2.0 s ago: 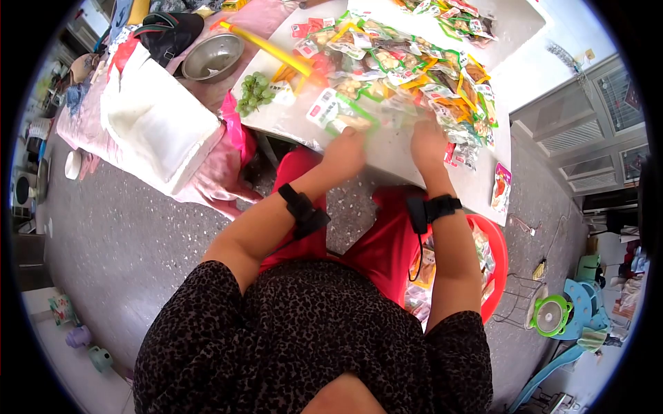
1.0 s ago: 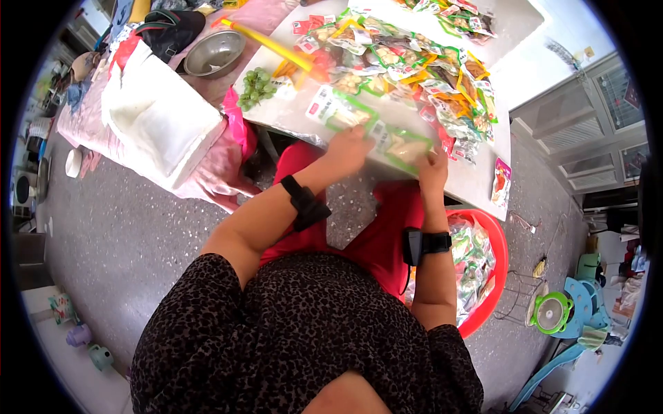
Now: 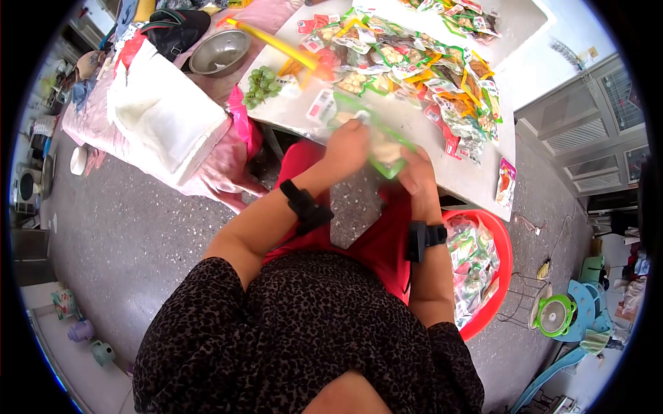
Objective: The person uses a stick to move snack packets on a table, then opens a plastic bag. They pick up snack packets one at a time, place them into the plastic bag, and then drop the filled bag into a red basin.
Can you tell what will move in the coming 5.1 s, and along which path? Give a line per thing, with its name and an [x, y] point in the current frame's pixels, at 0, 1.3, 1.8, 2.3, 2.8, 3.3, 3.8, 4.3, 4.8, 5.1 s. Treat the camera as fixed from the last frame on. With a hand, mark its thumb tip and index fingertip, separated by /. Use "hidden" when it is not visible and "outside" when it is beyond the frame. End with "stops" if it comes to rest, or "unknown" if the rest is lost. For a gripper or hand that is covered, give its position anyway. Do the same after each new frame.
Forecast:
clear plastic zip bag: [327, 112] [328, 108] [328, 108] [329, 108] [327, 111] [323, 114] [327, 115] [328, 114] [328, 114] [333, 124]
green snack packet: [335, 111] [328, 106] [328, 105] [329, 104] [329, 107] [326, 108] [325, 106] [322, 100] hidden hidden
green snack packet: [381, 148] [330, 117] [330, 117] [329, 118] [326, 120] [318, 125] [314, 126] hidden hidden hidden
green snack packet: [385, 86] [385, 86] [391, 83] [400, 114] [414, 130] [391, 148] [366, 133] [333, 112] [326, 109] [334, 119]
left hand: [367, 141]/[366, 135] [361, 138]/[364, 130] [361, 140]/[363, 130] [360, 143]/[363, 134] [359, 140]/[362, 130] [351, 136]/[349, 135] [355, 139]/[358, 127] [357, 149]/[360, 139] [353, 141]/[357, 131] [358, 144]/[361, 137]
right hand: [402, 147]/[399, 142] [399, 99]/[400, 92] [401, 94]/[408, 90] [421, 132]/[419, 130] [443, 141]/[438, 137] [423, 159]/[416, 153] [375, 150]/[370, 143] [367, 145]/[362, 143] [373, 145]/[371, 143] [369, 151]/[366, 150]

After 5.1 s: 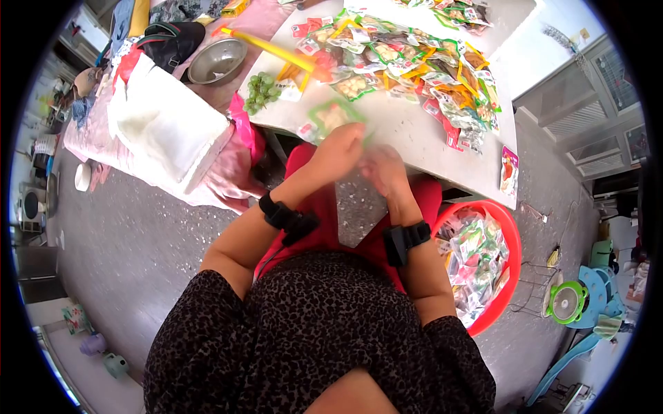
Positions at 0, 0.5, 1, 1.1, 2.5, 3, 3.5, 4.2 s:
clear plastic zip bag: [334, 124] [400, 144] [434, 206] [443, 210] [492, 271] [477, 247] hidden hidden
left hand: [359, 141]/[362, 135] [391, 162]/[394, 157] [432, 225]/[439, 205] [429, 224]/[437, 203] [350, 196]/[349, 193] [347, 195]/[348, 192] [277, 147]/[276, 139] [183, 138]/[184, 139]
right hand: [371, 148]/[368, 147] [409, 144]/[402, 140] [451, 185]/[454, 180] [467, 196]/[468, 189] [508, 281]/[510, 279] [473, 255]/[476, 260] [436, 196]/[439, 191] [427, 196]/[430, 190]

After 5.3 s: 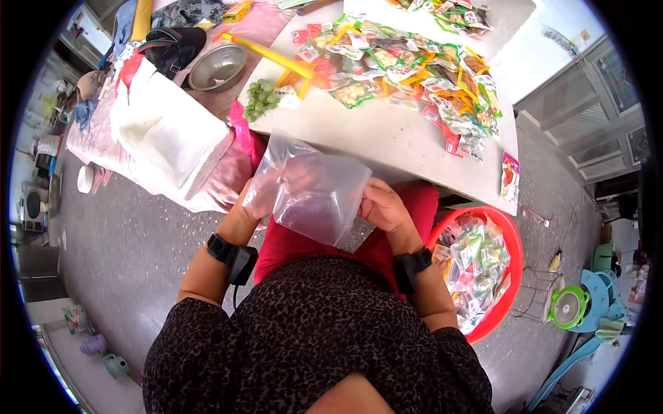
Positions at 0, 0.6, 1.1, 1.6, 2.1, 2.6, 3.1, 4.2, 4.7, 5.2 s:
clear plastic zip bag: [313, 190] [325, 188] [314, 183] [319, 180] [344, 123] [340, 115] [328, 120] [336, 127] [337, 124] [339, 117]
red snack packet: [452, 139] [452, 139] [452, 139] [452, 139] [452, 139] [447, 131] [436, 139] [372, 140] [350, 123] [343, 115]
left hand: [281, 166]/[304, 163] [299, 176]/[295, 167] [349, 200]/[341, 195] [333, 191]/[332, 190] [335, 156]/[340, 143] [357, 143]/[354, 141] [364, 147]/[362, 141] [384, 146]/[381, 144] [383, 149]/[386, 145] [377, 139]/[379, 131]
right hand: [367, 183]/[354, 183] [361, 180]/[359, 184] [354, 180]/[350, 184] [358, 177]/[354, 180] [374, 153]/[369, 155] [447, 152]/[453, 145] [463, 155]/[459, 153] [397, 147]/[397, 149] [385, 144]/[384, 145] [383, 128]/[381, 135]

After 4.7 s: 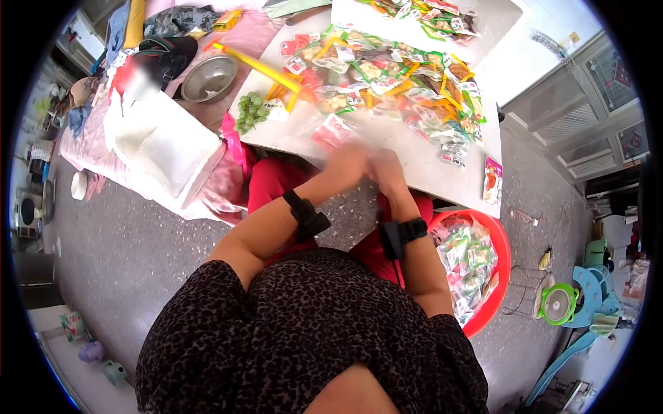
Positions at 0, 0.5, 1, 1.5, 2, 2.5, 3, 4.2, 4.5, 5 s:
clear plastic zip bag: [323, 137] [326, 131] [315, 133] [314, 131] [312, 132] [313, 130] [312, 136] [308, 145] [310, 145] [310, 139]
red snack packet: [336, 135] [330, 128] [324, 129] [324, 128] [321, 131] [321, 129] [320, 133] [315, 139] [313, 138] [307, 134]
red snack packet: [416, 122] [416, 122] [415, 118] [413, 114] [411, 116] [412, 112] [416, 142] [321, 153] [310, 152] [305, 147]
left hand: [367, 160]/[369, 156] [361, 150]/[363, 143] [355, 150]/[356, 146] [356, 151]/[356, 147] [354, 155]/[357, 149] [354, 155]/[354, 152] [353, 160]/[354, 155] [360, 161]/[359, 154] [362, 167]/[359, 159] [351, 152]/[353, 145]
right hand: [368, 155]/[367, 156] [366, 141]/[364, 146] [414, 125]/[422, 120] [412, 128]/[422, 117] [408, 130]/[420, 124] [409, 121]/[421, 113] [429, 160]/[428, 158] [362, 155]/[359, 152] [358, 159]/[356, 156] [405, 116]/[409, 111]

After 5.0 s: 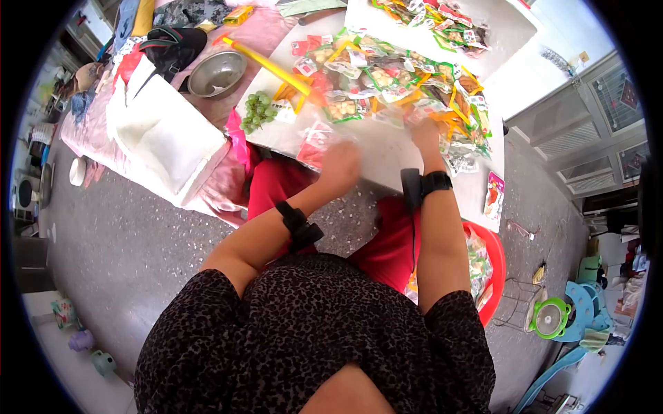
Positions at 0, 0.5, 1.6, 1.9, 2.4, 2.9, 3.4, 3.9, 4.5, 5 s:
clear plastic zip bag: [319, 145] [324, 141] [332, 145] [332, 145] [332, 145] [334, 146] [329, 148] [325, 148] [329, 145] [334, 147]
red snack packet: [316, 140] [327, 134] [337, 137] [337, 137] [337, 137] [339, 138] [337, 139] [327, 138] hidden hidden
red snack packet: [313, 153] [321, 148] [327, 154] [327, 154] [327, 154] [325, 154] [321, 157] [315, 155] stops
red snack packet: [416, 117] [415, 120] [398, 178] [403, 181] [395, 199] [397, 182] [380, 182] [356, 159] [335, 143] [339, 144]
left hand: [359, 161]/[361, 153] [365, 161]/[369, 151] [388, 185]/[395, 166] [387, 184]/[394, 179] [376, 178]/[376, 165] [365, 167]/[367, 151] [367, 174]/[370, 161] [359, 181]/[362, 172] [355, 194]/[364, 177] [343, 187]/[355, 174]
right hand: [412, 126]/[417, 121] [432, 132]/[432, 130] [438, 185]/[424, 183] [441, 192]/[410, 192] [421, 200]/[416, 193] [415, 185]/[416, 179] [393, 172]/[391, 166] [381, 174]/[380, 171] [386, 159]/[392, 147] [381, 146]/[381, 139]

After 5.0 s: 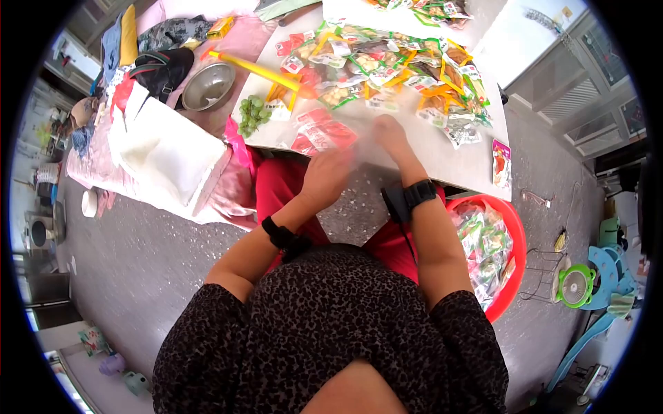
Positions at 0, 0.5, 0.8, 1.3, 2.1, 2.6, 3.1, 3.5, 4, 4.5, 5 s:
clear plastic zip bag: [327, 135] [367, 150] [394, 188] [485, 215] [499, 267] [512, 250] hidden hidden hidden hidden hidden
red snack packet: [310, 143] [345, 158] hidden hidden hidden hidden hidden hidden hidden hidden hidden
red snack packet: [329, 130] [369, 165] [379, 189] [477, 213] [497, 269] hidden hidden hidden hidden hidden hidden
clear plastic zip bag: hidden hidden hidden hidden hidden hidden hidden hidden [175, 163] [280, 178] [328, 177]
left hand: [343, 173]/[353, 159] [335, 112]/[339, 114] [370, 163]/[375, 162] [357, 178]/[360, 179] [327, 189]/[328, 189] [328, 189]/[328, 189] [286, 171]/[285, 168] [192, 167]/[187, 165] [182, 166]/[183, 168] [259, 181]/[273, 175] [286, 165]/[295, 163]
right hand: [376, 128]/[375, 122] [421, 130]/[420, 128] [403, 197]/[406, 179] [496, 225]/[497, 221] [513, 267]/[511, 268] [501, 209]/[500, 208] [420, 194]/[422, 188] [411, 190]/[413, 185] [410, 190]/[412, 186] [359, 184]/[357, 173] [368, 178]/[362, 173]

